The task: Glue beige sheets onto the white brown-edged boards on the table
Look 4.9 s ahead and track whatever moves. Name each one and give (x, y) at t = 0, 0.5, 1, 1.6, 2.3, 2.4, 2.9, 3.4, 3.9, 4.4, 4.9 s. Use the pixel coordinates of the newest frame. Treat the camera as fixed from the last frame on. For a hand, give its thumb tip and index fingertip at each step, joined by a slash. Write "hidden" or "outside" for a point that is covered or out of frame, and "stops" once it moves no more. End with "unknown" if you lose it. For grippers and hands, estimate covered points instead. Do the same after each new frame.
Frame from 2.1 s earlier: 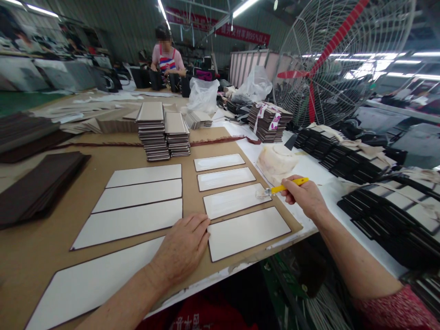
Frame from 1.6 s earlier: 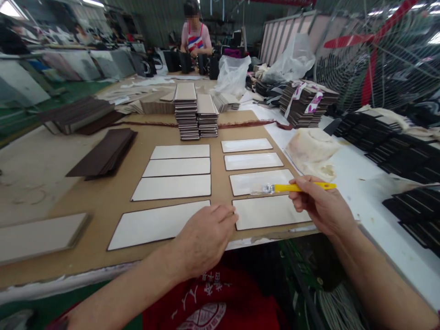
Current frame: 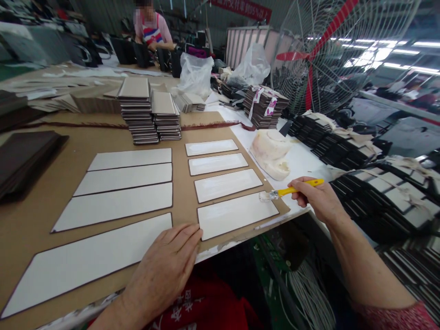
yellow-handled glue brush: (290, 190) (273, 199) (239, 213) (294, 203) (261, 212) (248, 216) (231, 168) (131, 130) (115, 137) (120, 139) (157, 135)
left hand: (194, 248)/(204, 232) (193, 247)/(204, 231) (195, 250)/(204, 239) (193, 249)/(205, 237) (195, 250)/(204, 237) (196, 250)/(205, 236) (120, 217)/(130, 207) (90, 179)/(103, 168) (95, 177)/(102, 168) stops
right hand: (291, 181)/(290, 187) (275, 189)/(274, 196) (240, 203)/(240, 210) (294, 193)/(293, 200) (262, 202)/(260, 209) (249, 206)/(249, 213) (238, 155)/(236, 162) (121, 125)/(134, 128) (111, 130)/(113, 135) (112, 132)/(116, 138) (150, 129)/(155, 135)

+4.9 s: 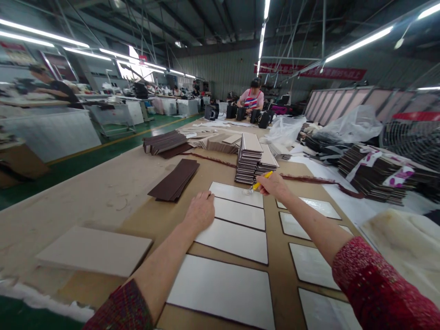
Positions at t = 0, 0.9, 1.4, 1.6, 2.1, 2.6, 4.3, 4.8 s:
yellow-handled glue brush: (259, 183) (230, 177) (228, 177) (242, 178) (273, 185) (231, 180) (256, 187) (236, 182)
right hand: (255, 177)/(258, 183) (229, 171)/(229, 174) (224, 170)/(227, 176) (237, 173)/(240, 179) (270, 181)/(275, 184) (230, 174)/(229, 177) (254, 184)/(255, 190) (237, 177)/(236, 181)

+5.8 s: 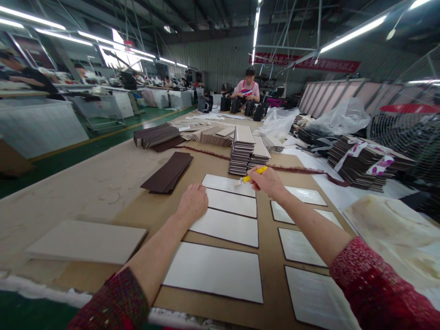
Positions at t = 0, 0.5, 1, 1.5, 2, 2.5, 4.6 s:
yellow-handled glue brush: (250, 177) (252, 176) (231, 182) (321, 173) (320, 179) (300, 181) (335, 187)
left hand: (204, 194)/(205, 192) (195, 202)/(202, 200) (191, 214)/(199, 202) (199, 213)/(205, 201) (262, 203)/(271, 201) stops
right hand: (250, 172)/(250, 175) (252, 169)/(253, 173) (236, 170)/(232, 177) (325, 171)/(324, 170) (325, 175)/(325, 177) (304, 173)/(303, 176) (338, 180)/(338, 187)

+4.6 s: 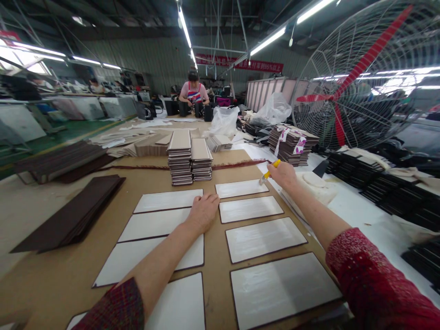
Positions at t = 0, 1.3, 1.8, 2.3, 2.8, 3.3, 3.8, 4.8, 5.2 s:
yellow-handled glue brush: (269, 171) (243, 172) (247, 175) (269, 170) (267, 172) (248, 179) (262, 173) (163, 198) (154, 198)
left hand: (211, 206)/(220, 201) (212, 205)/(221, 200) (212, 206)/(221, 201) (211, 206)/(221, 201) (211, 206)/(220, 201) (210, 207)/(220, 201) (209, 206)/(219, 196) (111, 266)/(129, 237) (113, 266)/(130, 237)
right hand: (270, 165)/(272, 171) (243, 165)/(245, 173) (249, 166)/(252, 172) (270, 163)/(274, 168) (265, 166)/(269, 172) (248, 172)/(249, 181) (261, 167)/(261, 169) (166, 186)/(161, 194) (155, 188)/(152, 193)

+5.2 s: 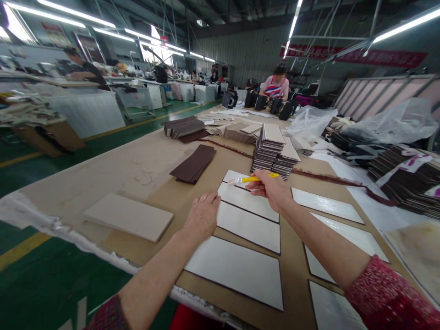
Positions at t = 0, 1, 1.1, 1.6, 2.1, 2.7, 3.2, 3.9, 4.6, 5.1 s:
yellow-handled glue brush: (252, 179) (248, 182) (252, 183) (281, 193) (299, 198) (245, 183) (248, 186) (268, 194) (296, 201) (248, 190)
right hand: (256, 171)/(252, 175) (249, 176)/(247, 180) (253, 177)/(251, 182) (281, 187)/(279, 192) (298, 192)/(297, 197) (247, 175)/(243, 180) (248, 179)/(247, 187) (268, 188)/(268, 196) (295, 193)/(297, 204) (248, 183)/(248, 194)

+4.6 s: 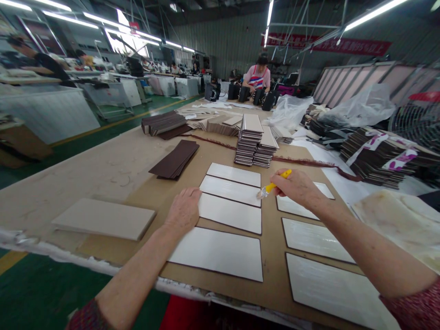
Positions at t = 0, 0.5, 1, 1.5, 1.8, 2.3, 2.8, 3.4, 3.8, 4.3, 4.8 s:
yellow-handled glue brush: (274, 184) (229, 179) (223, 175) (273, 180) (264, 184) (227, 192) (216, 195) (257, 203) (279, 199) (232, 195) (211, 196)
left hand: (192, 201)/(200, 194) (191, 201)/(199, 192) (191, 202)/(198, 191) (191, 198)/(199, 189) (194, 218)/(202, 212) (191, 226)/(198, 220) (190, 226)/(197, 224) stops
right hand: (273, 178)/(274, 187) (229, 173)/(229, 182) (225, 169)/(225, 177) (272, 174)/(270, 181) (264, 176)/(259, 180) (228, 183)/(224, 189) (216, 187)/(216, 196) (257, 194)/(260, 207) (276, 193)/(278, 204) (228, 188)/(232, 199) (212, 187)/(215, 199)

